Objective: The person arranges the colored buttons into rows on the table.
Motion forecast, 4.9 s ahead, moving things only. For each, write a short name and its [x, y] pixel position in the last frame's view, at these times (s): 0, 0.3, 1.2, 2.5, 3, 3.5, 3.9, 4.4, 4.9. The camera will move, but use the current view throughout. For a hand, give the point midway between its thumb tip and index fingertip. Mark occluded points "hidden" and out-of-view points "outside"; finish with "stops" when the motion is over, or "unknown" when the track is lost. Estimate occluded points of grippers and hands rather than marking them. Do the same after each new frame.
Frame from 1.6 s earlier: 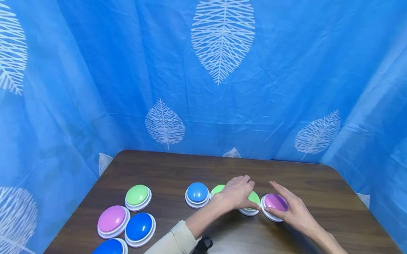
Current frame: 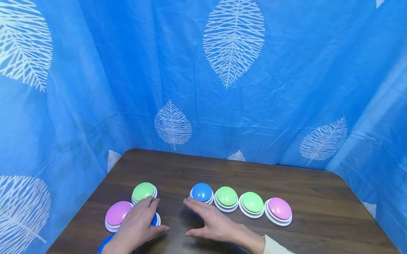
dark blue button: [149, 224] [149, 224] [145, 224] [172, 222] [190, 223] [197, 223] stops
left hand: [166, 217] [157, 221] [147, 227] [175, 225] [194, 224] [200, 223] [203, 222] [204, 221] [200, 219]
right hand: [185, 218] [172, 219] [147, 225] [175, 221] [194, 222] [200, 221] [202, 222] [203, 221] [201, 218]

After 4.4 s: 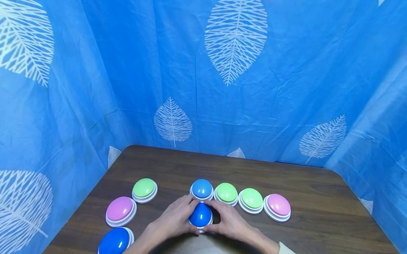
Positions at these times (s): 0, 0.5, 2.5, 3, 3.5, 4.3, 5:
dark blue button: [116, 243] [116, 243] [112, 248] [111, 248] [120, 243] [147, 222] [181, 214]
right hand: [203, 216] [202, 214] [120, 249] [118, 250] [125, 243] [153, 220] [187, 213]

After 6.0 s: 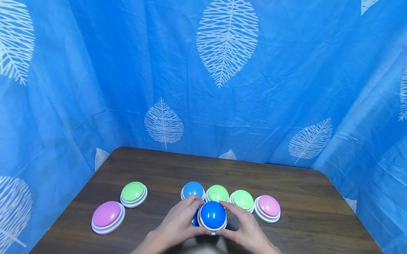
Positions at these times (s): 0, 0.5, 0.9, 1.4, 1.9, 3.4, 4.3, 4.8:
dark blue button: [212, 217] [221, 222] [221, 223] [221, 224] [223, 224] [216, 219] stops
left hand: [211, 219] [219, 224] [218, 225] [219, 224] [217, 226] [192, 211] [138, 203] [129, 207]
right hand: [218, 217] [225, 222] [223, 225] [223, 224] [224, 224] [209, 210] [158, 199] [145, 200]

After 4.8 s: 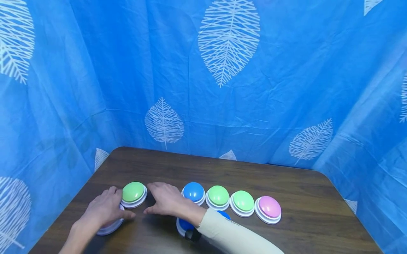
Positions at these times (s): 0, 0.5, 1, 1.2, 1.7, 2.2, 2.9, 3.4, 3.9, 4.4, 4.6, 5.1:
green button: [134, 194] [134, 194] [133, 193] [132, 193] [132, 196] [134, 192] [147, 183] [161, 185] [180, 189] [199, 197] [205, 198] [218, 202]
left hand: [129, 206] [124, 205] [127, 203] [128, 201] [127, 203] [130, 199] [143, 188] [157, 191] [176, 195] [195, 202] [201, 202] [214, 207]
right hand: [145, 200] [143, 199] [141, 199] [139, 198] [136, 199] [138, 195] [152, 184] [167, 185] [186, 190] [204, 198] [211, 199] [224, 204]

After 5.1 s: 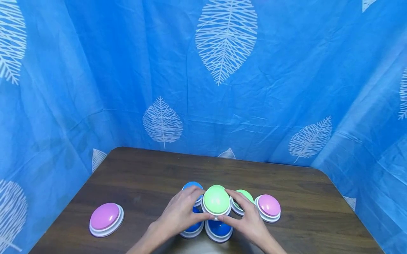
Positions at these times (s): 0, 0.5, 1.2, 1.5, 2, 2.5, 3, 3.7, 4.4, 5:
green button: [216, 201] [229, 210] [245, 221] [250, 225] [253, 230] [250, 231] stops
left hand: [212, 206] [224, 214] [240, 224] [246, 226] [246, 236] [241, 239] [241, 237] [241, 234] [232, 225] [215, 214]
right hand: [222, 203] [235, 213] [250, 225] [255, 228] [258, 234] [255, 236] [253, 234] [253, 234] [249, 226] [234, 217]

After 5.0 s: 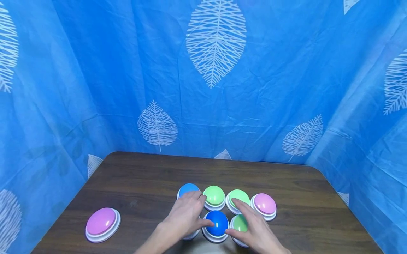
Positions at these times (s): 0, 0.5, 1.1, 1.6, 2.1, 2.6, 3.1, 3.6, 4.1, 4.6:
pink button: [102, 224] [102, 224] [102, 224] [102, 224] [102, 224] [102, 224] [102, 223] [102, 223] [101, 224] [105, 215]
left hand: [211, 214] [186, 210] [149, 211] [114, 226] [94, 236] [91, 240] [97, 236] [96, 234] [95, 235] [96, 225]
right hand: [229, 216] [204, 212] [165, 219] [135, 225] [118, 229] [111, 230] [108, 229] [109, 226] [108, 226] [112, 215]

